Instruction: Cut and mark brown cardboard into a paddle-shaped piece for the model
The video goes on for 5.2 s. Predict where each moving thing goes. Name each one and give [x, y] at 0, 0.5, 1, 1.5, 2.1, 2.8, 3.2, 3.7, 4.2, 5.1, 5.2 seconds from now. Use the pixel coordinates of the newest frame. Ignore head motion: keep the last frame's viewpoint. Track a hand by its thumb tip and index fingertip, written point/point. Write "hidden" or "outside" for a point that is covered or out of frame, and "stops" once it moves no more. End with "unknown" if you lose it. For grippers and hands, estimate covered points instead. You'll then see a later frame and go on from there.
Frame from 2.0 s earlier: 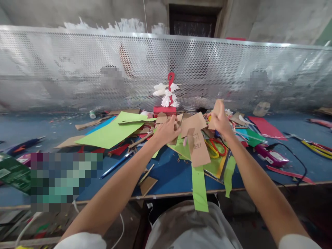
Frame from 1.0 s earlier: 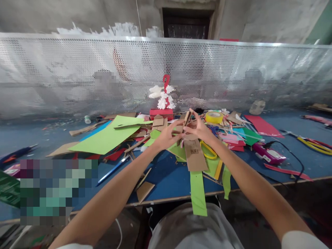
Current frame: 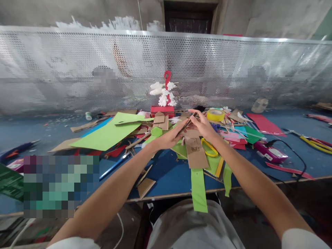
brown cardboard strip: [182, 128] [186, 120] [187, 118] [187, 119] [185, 120] [185, 120] [184, 121] [185, 122] [184, 121] [182, 123] [182, 123]
brown cardboard strip: [185, 127] [188, 120] [190, 117] [189, 118] [187, 120] [186, 120] [186, 120] [186, 120] [185, 119] [184, 122] [184, 122]
left hand: [184, 136]/[190, 119] [182, 129]/[187, 117] [181, 125]/[183, 118] [181, 123]/[183, 119] [177, 127]/[184, 119] [177, 125]/[180, 116] [179, 123]/[179, 117] stops
right hand: [190, 116]/[188, 113] [197, 111]/[198, 111] [197, 112]/[202, 109] [195, 114]/[203, 112] [195, 114]/[198, 113] [195, 114]/[196, 115] [193, 118]/[194, 117] [190, 120]/[193, 118] [190, 121]/[190, 117] [187, 120]/[191, 118] [187, 120]/[191, 119]

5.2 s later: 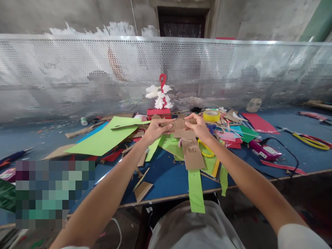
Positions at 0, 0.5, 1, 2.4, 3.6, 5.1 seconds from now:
paddle-shaped brown cardboard: [190, 141] [190, 141] [190, 141] [190, 141] [184, 117] [180, 102]
brown cardboard strip: [177, 125] [177, 128] [177, 126] [167, 135] [166, 140] [166, 140]
brown cardboard strip: [180, 124] [180, 127] [183, 125] [192, 129] [208, 108] [191, 143]
left hand: [174, 126]/[175, 121] [178, 133]/[175, 133] [179, 126]/[176, 128] [175, 136]/[177, 133] [171, 113]/[168, 113] [179, 118]/[175, 124]
right hand: [183, 122]/[186, 121] [182, 126]/[184, 123] [182, 122]/[185, 117] [192, 127]/[190, 125] [204, 107]/[204, 105] unknown

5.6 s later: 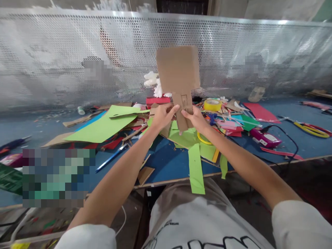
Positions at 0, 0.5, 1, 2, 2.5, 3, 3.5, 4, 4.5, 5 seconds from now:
paddle-shaped brown cardboard: [179, 83] [186, 83] [189, 88] [205, 72] [191, 82] [204, 83] [208, 81] [211, 77] [210, 78] [198, 77]
brown cardboard strip: [166, 128] [166, 128] [166, 128] [178, 104] [182, 106] [189, 104] [192, 105] [194, 103] [193, 103] [186, 108]
left hand: [180, 106]/[176, 113] [179, 108]/[178, 110] [169, 113]/[168, 109] [175, 107]/[174, 97] [181, 109]/[177, 103] [184, 119]/[188, 102] [182, 121]/[192, 110] [182, 120]/[191, 108] [185, 121]/[191, 109] [183, 106]/[181, 93]
right hand: [181, 110]/[180, 106] [182, 109]/[183, 106] [185, 108]/[188, 104] [193, 97]/[196, 89] [187, 102]/[187, 94] [192, 100]/[198, 91] [196, 99]/[201, 89] [197, 98]/[202, 90] [197, 98]/[201, 91] [187, 104]/[192, 90]

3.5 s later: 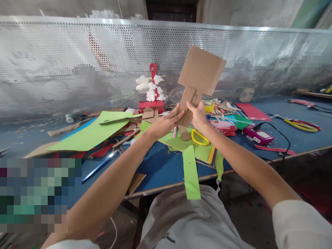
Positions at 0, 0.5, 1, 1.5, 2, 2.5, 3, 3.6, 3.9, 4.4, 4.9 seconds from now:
paddle-shaped brown cardboard: [199, 82] [201, 78] [199, 78] [187, 78] [186, 81] [186, 78] [183, 89] [188, 83] [202, 79] [202, 76] [175, 82]
brown cardboard strip: [184, 106] [185, 104] [185, 104] [177, 109] [176, 110] [177, 110] [176, 113] [179, 109] [186, 101] [186, 101] [168, 115]
left hand: [176, 124]/[185, 111] [175, 122]/[184, 109] [178, 123]/[183, 110] [174, 107]/[173, 95] [175, 108]/[173, 96] [175, 108]/[173, 96] [175, 109]/[173, 100] [179, 112]/[175, 97] [181, 115]/[180, 101] [179, 113]/[178, 100] [170, 104]/[170, 104]
right hand: [187, 100]/[192, 91] [188, 99]/[193, 92] [188, 98]/[192, 92] [178, 105]/[183, 91] [181, 104]/[182, 92] [181, 103]/[182, 92] [178, 107]/[181, 94] [181, 105]/[184, 96] [190, 98]/[194, 93] [186, 100]/[190, 92] [169, 112]/[170, 98]

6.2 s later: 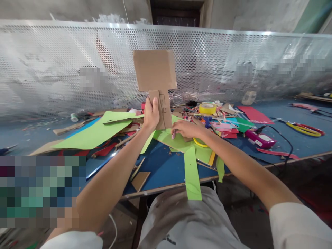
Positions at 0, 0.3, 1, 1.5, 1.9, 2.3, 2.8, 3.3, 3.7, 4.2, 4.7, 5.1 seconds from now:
paddle-shaped brown cardboard: [157, 84] [158, 84] [158, 82] [188, 88] [188, 89] [189, 90] [189, 93] [187, 92] [185, 92] [181, 90] [172, 90] [160, 87]
brown cardboard strip: [156, 109] [156, 109] [157, 109] [173, 115] [173, 116] [173, 117] [173, 118] [173, 117] [171, 116] [169, 115] [166, 114] [159, 111]
pink pen: [173, 134] [172, 134] [181, 111] [197, 101] [194, 102] [193, 102] [195, 103] [194, 103] [194, 103] [195, 104] [183, 112] [172, 128]
left hand: [155, 98]/[156, 100] [156, 98]/[157, 100] [156, 98]/[158, 100] [178, 110]/[174, 111] [178, 111]/[174, 111] [178, 111]/[174, 112] [179, 111]/[175, 113] [179, 110]/[175, 112] [177, 108]/[174, 109] [173, 104]/[174, 102] [168, 101]/[168, 105] [158, 98]/[159, 103]
right hand: [177, 132]/[173, 137] [178, 131]/[172, 136] [182, 112]/[179, 110] [187, 100]/[185, 99] [185, 102]/[182, 101] [184, 103]/[182, 101] [185, 103]/[184, 103] [184, 102]/[183, 102] [183, 103]/[182, 102] [186, 103]/[183, 102] [177, 114]/[171, 108] [173, 126]/[167, 126]

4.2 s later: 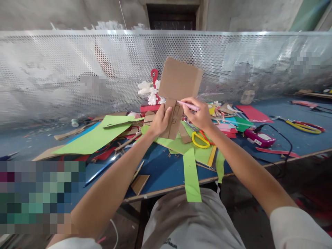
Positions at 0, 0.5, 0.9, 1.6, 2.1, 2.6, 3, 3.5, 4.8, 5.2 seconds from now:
paddle-shaped brown cardboard: [178, 92] [170, 92] [158, 90] [154, 84] [159, 84] [161, 83] [160, 81] [149, 87] [143, 80] [156, 78]
brown cardboard strip: [168, 118] [164, 117] [158, 113] [157, 111] [160, 112] [161, 112] [161, 112] [154, 111] [154, 110] [159, 111]
pink pen: [189, 106] [179, 114] [172, 129] [180, 113] [179, 118] [178, 119] [178, 120] [177, 120] [181, 122] [179, 116]
left hand: [171, 106]/[172, 105] [166, 104]/[166, 107] [156, 101]/[157, 106] [153, 99]/[157, 102] [157, 101]/[160, 104] [159, 101]/[161, 101] [160, 101]/[161, 100] [150, 98]/[152, 104] [146, 99]/[152, 100] [156, 100]/[159, 99]
right hand: [183, 105]/[180, 103] [174, 115]/[169, 110] [171, 128]/[165, 128] [170, 117]/[170, 111] [164, 128]/[165, 115] unknown

